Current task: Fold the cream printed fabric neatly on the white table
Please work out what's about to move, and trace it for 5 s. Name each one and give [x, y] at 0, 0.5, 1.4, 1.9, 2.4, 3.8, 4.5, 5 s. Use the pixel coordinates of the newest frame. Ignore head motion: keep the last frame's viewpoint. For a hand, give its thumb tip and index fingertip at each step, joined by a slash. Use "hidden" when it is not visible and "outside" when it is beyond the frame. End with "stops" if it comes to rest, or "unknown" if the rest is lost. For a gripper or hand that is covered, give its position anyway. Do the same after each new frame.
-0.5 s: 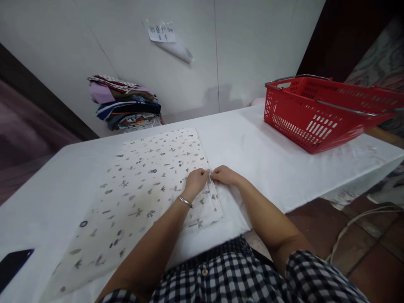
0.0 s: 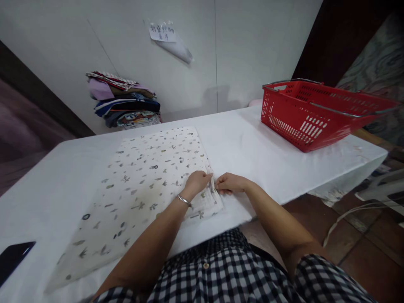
left hand: [212, 174]/[207, 184] [182, 178]/[183, 182] [116, 155]/[115, 159] [122, 149]/[120, 152] unknown
right hand: [217, 190]/[218, 192] [220, 180]/[218, 179] [192, 137]/[197, 137] [189, 136]/[194, 137] unknown

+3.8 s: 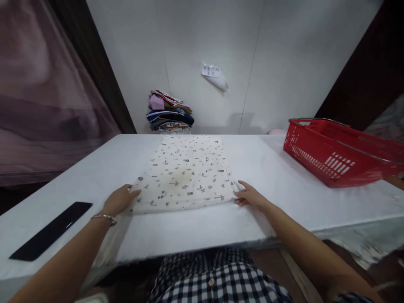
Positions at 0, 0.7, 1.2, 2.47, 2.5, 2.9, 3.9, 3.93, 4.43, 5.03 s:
cream printed fabric: [187, 167] [193, 165] [197, 164] [198, 163] [197, 164] [200, 162] stops
left hand: [139, 189]/[132, 187] [232, 195]/[232, 193] [231, 193]/[231, 194] [233, 187]/[231, 191] [232, 187]/[230, 191] [230, 187]/[230, 192] [233, 183]/[232, 189] [233, 183]/[232, 189] [232, 183]/[231, 188] [230, 183]/[230, 183]
right hand: [234, 192]/[239, 181] [238, 191]/[240, 179] [239, 190]/[239, 180] [239, 180]/[238, 182] [239, 181]/[237, 183] [237, 187]/[236, 190] [240, 184]/[237, 185] [239, 184]/[237, 186] [235, 186]/[234, 187] [238, 185]/[238, 185]

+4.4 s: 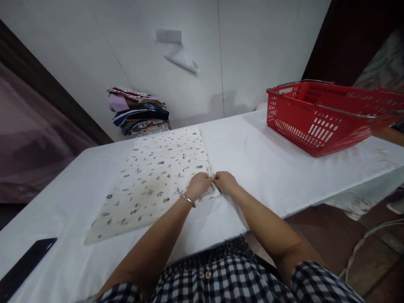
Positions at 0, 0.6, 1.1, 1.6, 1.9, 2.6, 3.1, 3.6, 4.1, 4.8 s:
right hand: [215, 181]/[214, 182] [216, 180]/[216, 181] [217, 180]/[216, 178] [213, 181]/[214, 179] [218, 174]/[218, 175] [214, 177]/[214, 177] [211, 177]/[212, 172] [214, 181]/[211, 172] [214, 182]/[211, 178] [214, 182]/[211, 179]

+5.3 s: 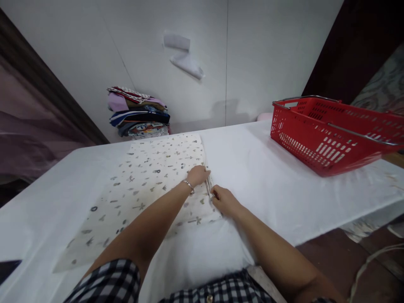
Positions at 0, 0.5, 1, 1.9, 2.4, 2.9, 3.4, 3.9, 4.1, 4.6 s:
left hand: [209, 172]/[205, 177] [206, 175]/[206, 179] [205, 175]/[206, 174] [205, 176]/[210, 175] [205, 177]/[209, 177] [208, 175]/[211, 174] [210, 177]/[210, 178] [208, 177]/[212, 174] [208, 177]/[211, 171] [208, 175]/[207, 167]

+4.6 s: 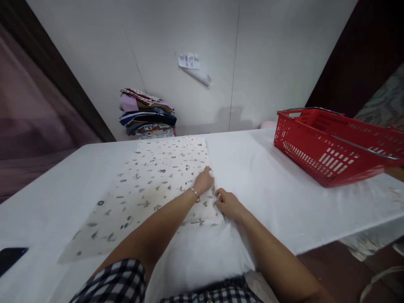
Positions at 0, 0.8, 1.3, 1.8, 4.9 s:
left hand: [211, 178]/[211, 170] [214, 197]/[218, 192] stops
right hand: [219, 203]/[215, 197] [222, 184]/[220, 186] [207, 167]/[210, 170] [205, 166]/[207, 170] [208, 170]/[210, 170]

